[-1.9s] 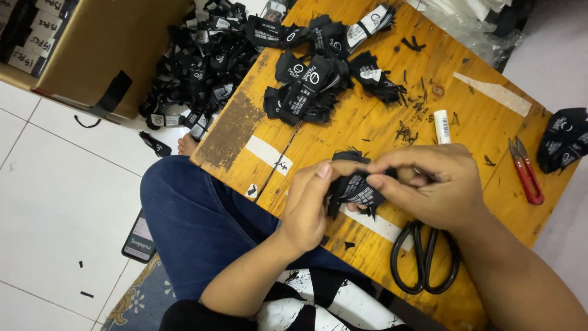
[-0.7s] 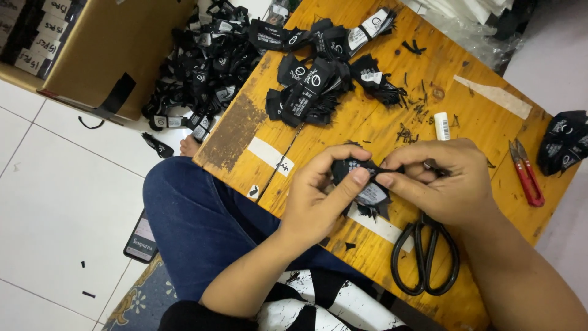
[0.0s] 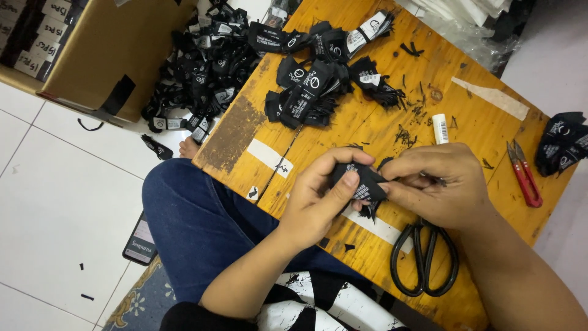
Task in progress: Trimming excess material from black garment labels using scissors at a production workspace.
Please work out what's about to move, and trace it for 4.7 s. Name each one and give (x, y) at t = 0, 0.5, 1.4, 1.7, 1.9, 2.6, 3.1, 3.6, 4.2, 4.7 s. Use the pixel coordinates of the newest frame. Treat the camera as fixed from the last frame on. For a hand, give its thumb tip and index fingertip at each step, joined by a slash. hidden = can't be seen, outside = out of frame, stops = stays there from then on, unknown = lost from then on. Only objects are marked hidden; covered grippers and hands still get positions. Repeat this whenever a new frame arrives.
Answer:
bundle of black garment labels: (358, 184) (356, 182) (347, 179) (347, 178) (348, 179) (350, 179) (354, 180) stops
small black thread snips: (432, 177) (432, 174) (387, 173) stops
left hand: (356, 175)/(370, 161) (362, 188)/(378, 168) (363, 174)/(370, 168) (367, 174)/(375, 170) (368, 173)/(376, 169) (368, 176)/(376, 171) (375, 180)/(381, 175) (378, 180)/(385, 180) (378, 175)/(379, 168) (383, 178)/(386, 168)
right hand: (377, 188)/(381, 181) (375, 182)/(382, 175) (394, 146)/(387, 198) (389, 148)/(389, 200) (388, 148)/(390, 201) (389, 145)/(392, 203) (389, 148)/(390, 199) (389, 147)/(390, 201) (393, 141)/(389, 203) (393, 139)/(390, 201)

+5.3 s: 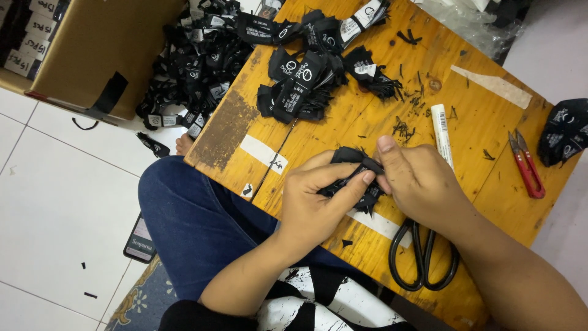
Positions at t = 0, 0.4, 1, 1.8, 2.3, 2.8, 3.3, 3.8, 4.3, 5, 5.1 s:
small black thread snips: (379, 166) (400, 155) (424, 192) (428, 152) (423, 163) (400, 161) (371, 164) stops
left hand: (375, 173)/(377, 166) (368, 171)/(369, 164) (325, 166)/(360, 156) (354, 170)/(348, 121) (358, 172)/(360, 140) (359, 171)/(364, 171) (364, 168)/(367, 171) (361, 167)/(367, 171) (360, 169)/(365, 172) (368, 170)/(374, 174) (369, 170)/(375, 174)
right hand: (387, 132)/(387, 197) (431, 126)/(391, 183) (371, 190)/(362, 190) (366, 170)/(377, 150) (365, 166)/(371, 160) (437, 134)/(374, 181) (384, 132)/(376, 189) (383, 134)/(377, 192) stops

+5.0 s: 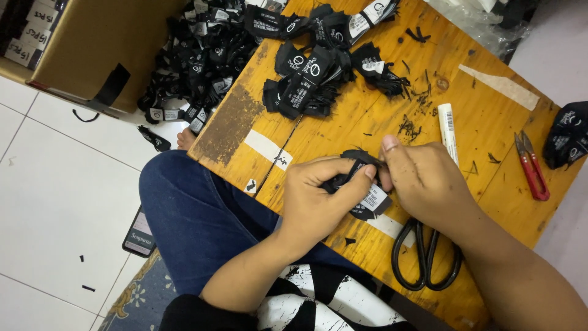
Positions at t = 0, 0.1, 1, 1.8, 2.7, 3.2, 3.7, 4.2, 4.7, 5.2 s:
bundle of black garment labels: (357, 183) (357, 183) (360, 184) (362, 186) (357, 183) (351, 172) (358, 176) (361, 171) (365, 181) (364, 183)
small black thread snips: (380, 164) (380, 164) (383, 165) (383, 166) (423, 166) (412, 214) (434, 156) (438, 161) stops
left hand: (377, 167)/(383, 171) (378, 167)/(384, 171) (383, 169)/(388, 173) (387, 173)/(389, 179) (365, 167)/(373, 163) (354, 162)/(356, 125) (369, 170)/(360, 130) (356, 163)/(365, 149) (350, 177)/(369, 168) (371, 177)/(379, 177)
right hand: (388, 131)/(386, 192) (391, 131)/(387, 192) (390, 132)/(389, 196) (388, 131)/(385, 192) (371, 174)/(369, 152) (373, 221)/(364, 214) (379, 164)/(387, 155) (382, 162)/(390, 157) (381, 169)/(387, 165) (380, 167)/(386, 164)

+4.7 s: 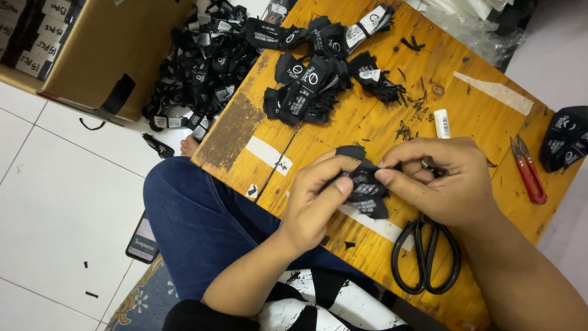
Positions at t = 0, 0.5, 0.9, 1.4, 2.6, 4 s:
small black thread snips: (431, 166) (431, 167) (441, 153) (393, 161) (388, 167) (387, 166)
left hand: (347, 181)/(366, 172) (368, 180)/(376, 180) (376, 181)/(384, 176) (367, 173)/(373, 170) (372, 175)/(378, 172) (374, 178)/(382, 175)
right hand: (377, 172)/(383, 168) (376, 171)/(382, 167) (388, 160)/(390, 158) (398, 137)/(393, 188) (391, 144)/(399, 198) (389, 142)/(397, 199)

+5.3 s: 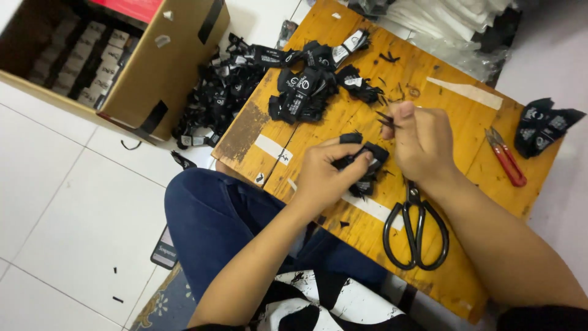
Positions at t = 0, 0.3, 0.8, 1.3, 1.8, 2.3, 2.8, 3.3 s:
bundle of black garment labels: (362, 156) (361, 158) (356, 158) (348, 150) (356, 151) (355, 153) stops
small black thread snips: (387, 120) (388, 126) (377, 127) (379, 99) (398, 81) (413, 75) (402, 101) (412, 70)
left hand: (375, 156)/(373, 147) (367, 155)/(367, 149) (367, 156)/(365, 147) (360, 153)/(362, 148) (369, 154)/(371, 156) (370, 154)/(372, 155) (368, 158)/(371, 158) (366, 157)/(368, 165)
right hand: (412, 97)/(387, 142) (412, 105)/(387, 145) (396, 110)/(378, 145) (395, 93)/(382, 121) (416, 82)/(399, 105) (437, 83)/(409, 100) (419, 96)/(405, 117) (400, 69)/(417, 87)

